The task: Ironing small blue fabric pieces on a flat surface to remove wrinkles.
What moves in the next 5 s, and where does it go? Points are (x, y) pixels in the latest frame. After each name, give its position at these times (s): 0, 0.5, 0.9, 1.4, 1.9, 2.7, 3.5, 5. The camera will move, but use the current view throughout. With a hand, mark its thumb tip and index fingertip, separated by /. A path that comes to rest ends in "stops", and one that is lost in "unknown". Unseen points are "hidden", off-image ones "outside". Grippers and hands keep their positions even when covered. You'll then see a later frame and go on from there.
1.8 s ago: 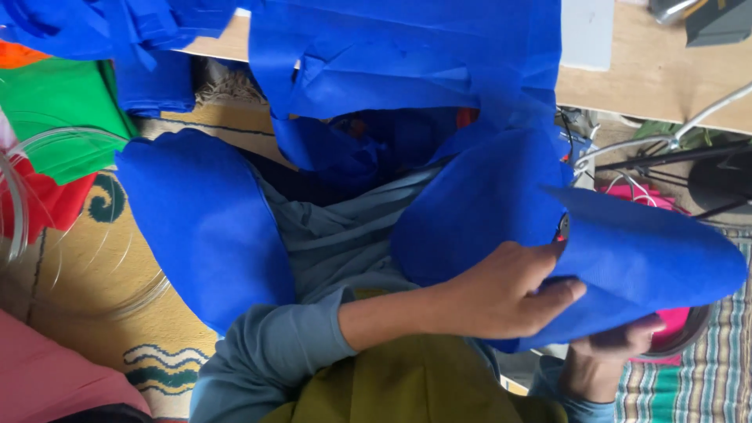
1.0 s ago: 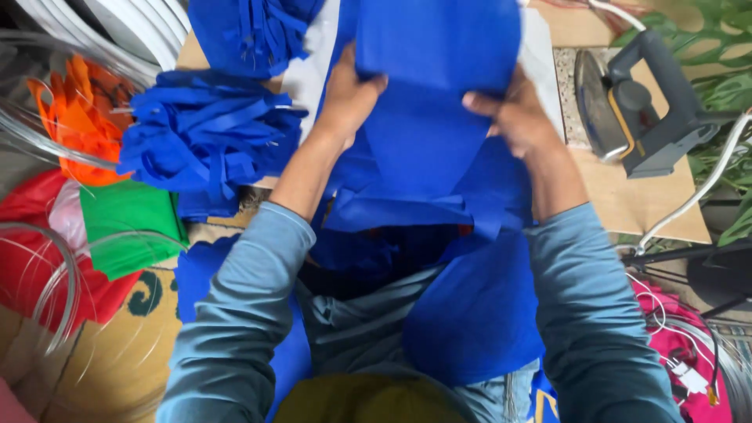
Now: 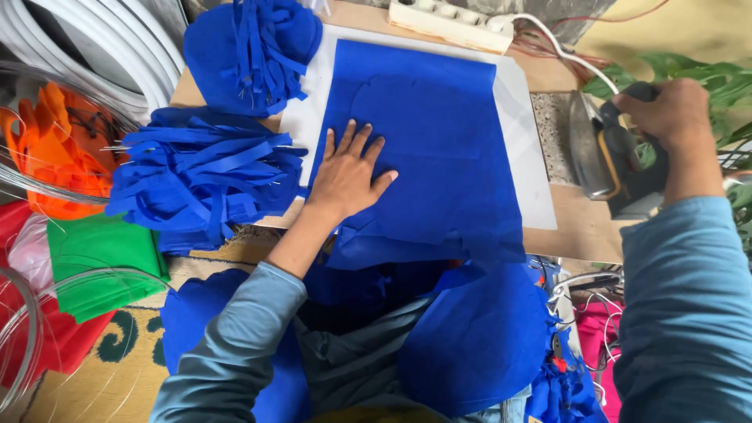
blue petal-shaped fabric piece: (417, 153) (417, 153) (417, 153) (417, 153) (417, 153) (417, 153) (417, 153) (375, 194)
gray electric iron: (619, 150) (601, 119) (429, 143) (428, 131) (456, 148) (479, 153) (507, 138) (435, 168)
left hand: (394, 173)/(379, 141) (379, 161)/(375, 141) (370, 164)/(370, 145) (372, 161)/(372, 142) (395, 126)/(389, 103) (399, 133)/(391, 109) unknown
right hand: (624, 106)/(637, 111) (591, 59)/(618, 39) (405, 107)/(422, 87) (408, 90)/(428, 73) (437, 113)/(457, 95) (461, 114)/(488, 102) (497, 98)/(523, 91) (407, 128)/(429, 113)

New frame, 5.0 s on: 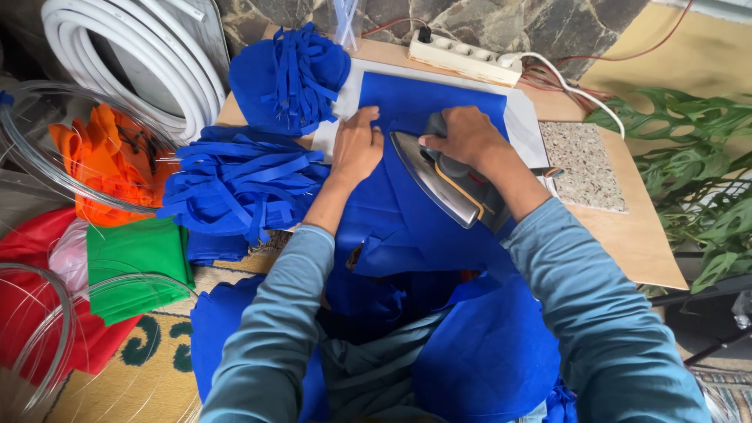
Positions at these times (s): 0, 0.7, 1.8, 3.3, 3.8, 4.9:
blue petal-shaped fabric piece: (402, 194) (399, 188) (426, 149) (425, 153) (425, 153) (455, 162)
gray electric iron: (452, 176) (448, 191) (544, 226) (499, 219) (485, 164) (635, 244)
left hand: (376, 129)/(376, 111) (384, 113)/(384, 104) (377, 101)/(372, 103) (418, 157)/(402, 135) (418, 159)/(402, 137) (456, 222)/(460, 206)
right hand: (425, 141)/(445, 128) (423, 167)/(440, 155) (528, 204)/(550, 197) (476, 187)/(509, 174) (461, 132)/(486, 120) (621, 203)/(653, 203)

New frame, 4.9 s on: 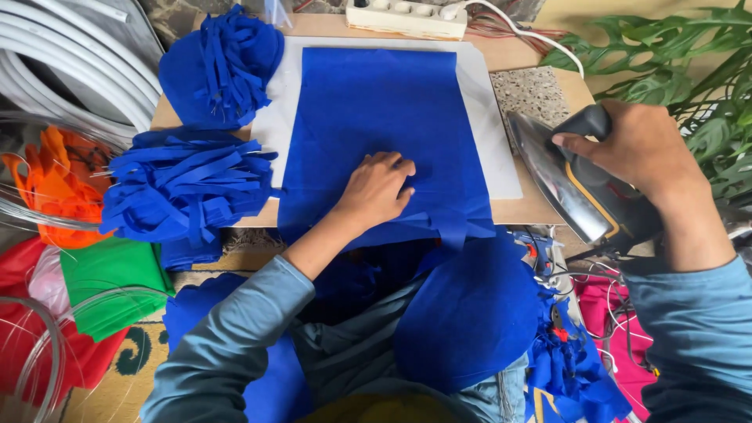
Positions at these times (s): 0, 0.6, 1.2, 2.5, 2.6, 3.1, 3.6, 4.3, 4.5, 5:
blue petal-shaped fabric piece: (382, 129) (420, 52) (382, 134) (356, 124) stops
gray electric iron: (584, 182) (624, 177) (568, 158) (407, 160) (407, 158) (447, 176) (403, 127) (419, 115) (442, 116) (464, 113)
left hand: (406, 189)/(407, 173) outside (289, 104)/(288, 104) (317, 124)/(307, 112) (316, 123)/(306, 111) (326, 129)/(305, 111) (339, 130)/(319, 108) (341, 132)/(327, 112) stops
right hand: (564, 143)/(598, 137) (608, 139)/(648, 131) (547, 118)/(579, 101) (380, 138)/(395, 128) (379, 138)/(393, 127) (414, 166)/(433, 151) (369, 103)/(393, 88) (384, 84)/(412, 67) (416, 88)/(443, 76) (438, 83)/(467, 67)

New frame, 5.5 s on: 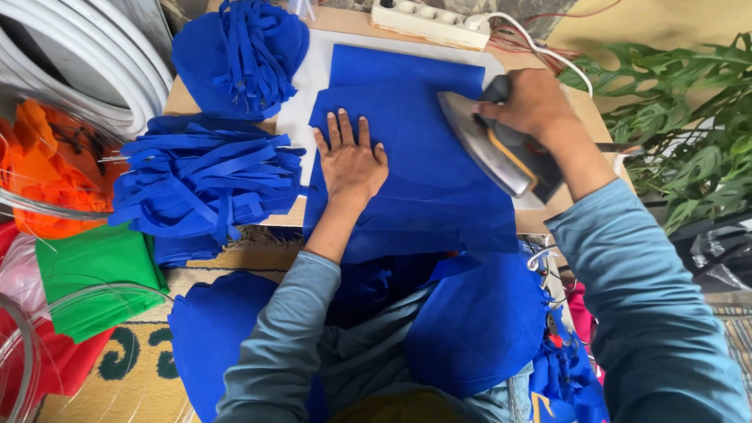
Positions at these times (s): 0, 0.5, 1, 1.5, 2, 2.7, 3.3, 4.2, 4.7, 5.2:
blue petal-shaped fabric piece: (405, 141) (405, 141) (405, 141) (405, 141) (405, 141) (405, 141) (405, 141) (452, 148) (459, 99) (265, 352)
gray electric iron: (503, 141) (473, 170) (441, 159) (442, 172) (442, 177) (576, 209) (582, 139) stops
left hand: (379, 146)/(358, 120) (374, 147)/(350, 123) (368, 138)/(343, 114) (353, 123)/(320, 104) (353, 133)/(322, 105) (350, 137)/(325, 105) (461, 184)/(440, 146) (471, 133)/(475, 130) (452, 26)/(454, 49) outside
right hand: (482, 112)/(503, 102) (448, 150)/(465, 135) (417, 134)/(435, 120) (414, 151)/(427, 138) (415, 160)/(429, 146) (552, 182)/(556, 168) (577, 105)/(597, 105) (567, 134)/(593, 84) (502, 183)/(502, 130) (361, 307)/(370, 299)

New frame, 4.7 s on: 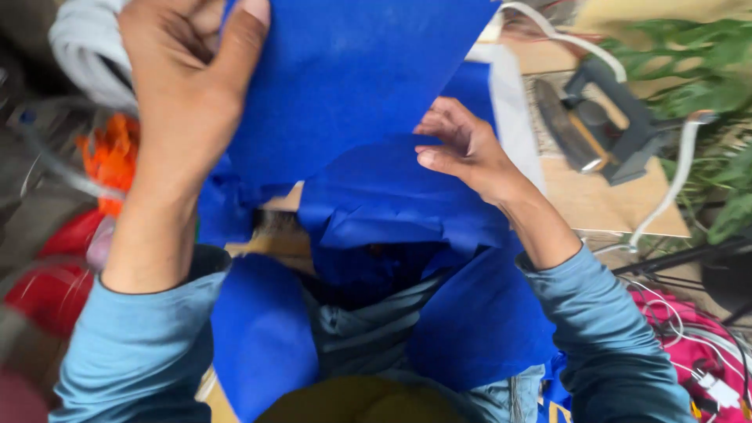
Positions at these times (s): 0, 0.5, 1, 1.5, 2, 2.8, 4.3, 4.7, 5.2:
blue petal-shaped fabric piece: (341, 76) (194, 290) (193, 327) (209, 317) (235, 311) (215, 288) stops
blue petal-shaped fabric piece: (482, 323) (482, 323) (482, 323) (482, 323) (482, 323) (472, 298) (387, 339) (435, 165) (398, 145)
left hand: (259, 4)/(263, 24) (3, 313)/outside (93, 347)/(98, 349) (131, 332)/(134, 331) (207, 300)/(172, 282) (292, 288)/(275, 261) (322, 286)/(313, 272) (322, 237)/(327, 228) (349, 185)/(348, 173)
right hand: (425, 164)/(425, 112) (252, 261)/(257, 254) (212, 303)/(202, 290) (227, 301)/(218, 280) (319, 291)/(318, 251) (437, 342)/(437, 313) (480, 325)/(476, 312) (469, 78)/(465, 52) (402, 56)/(395, 26)

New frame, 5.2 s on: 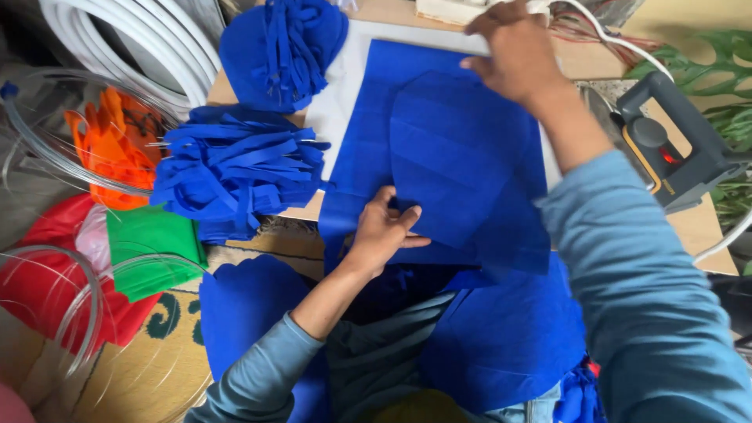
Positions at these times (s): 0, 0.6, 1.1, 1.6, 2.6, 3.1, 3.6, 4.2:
gray electric iron: (658, 143) (650, 154) (652, 153) (665, 155) (430, 148) (413, 121) (450, 145) (451, 129)
blue petal-shaped fabric piece: (452, 159) (461, 164) (450, 154) (421, 171) stops
left hand: (416, 211)/(408, 193) (422, 158)/(423, 142) (406, 155)/(394, 126) (406, 155)/(389, 100) (396, 182)/(379, 149) (392, 179)/(383, 152) (392, 180)/(383, 153) (406, 128)/(388, 101)
right hand: (473, 64)/(472, 30) (651, 118)/(682, 98) (651, 114)/(688, 102) (662, 104)/(692, 105) (411, 118)/(435, 101) (403, 93)/(430, 73) (438, 119)/(467, 98) (436, 95)/(469, 79)

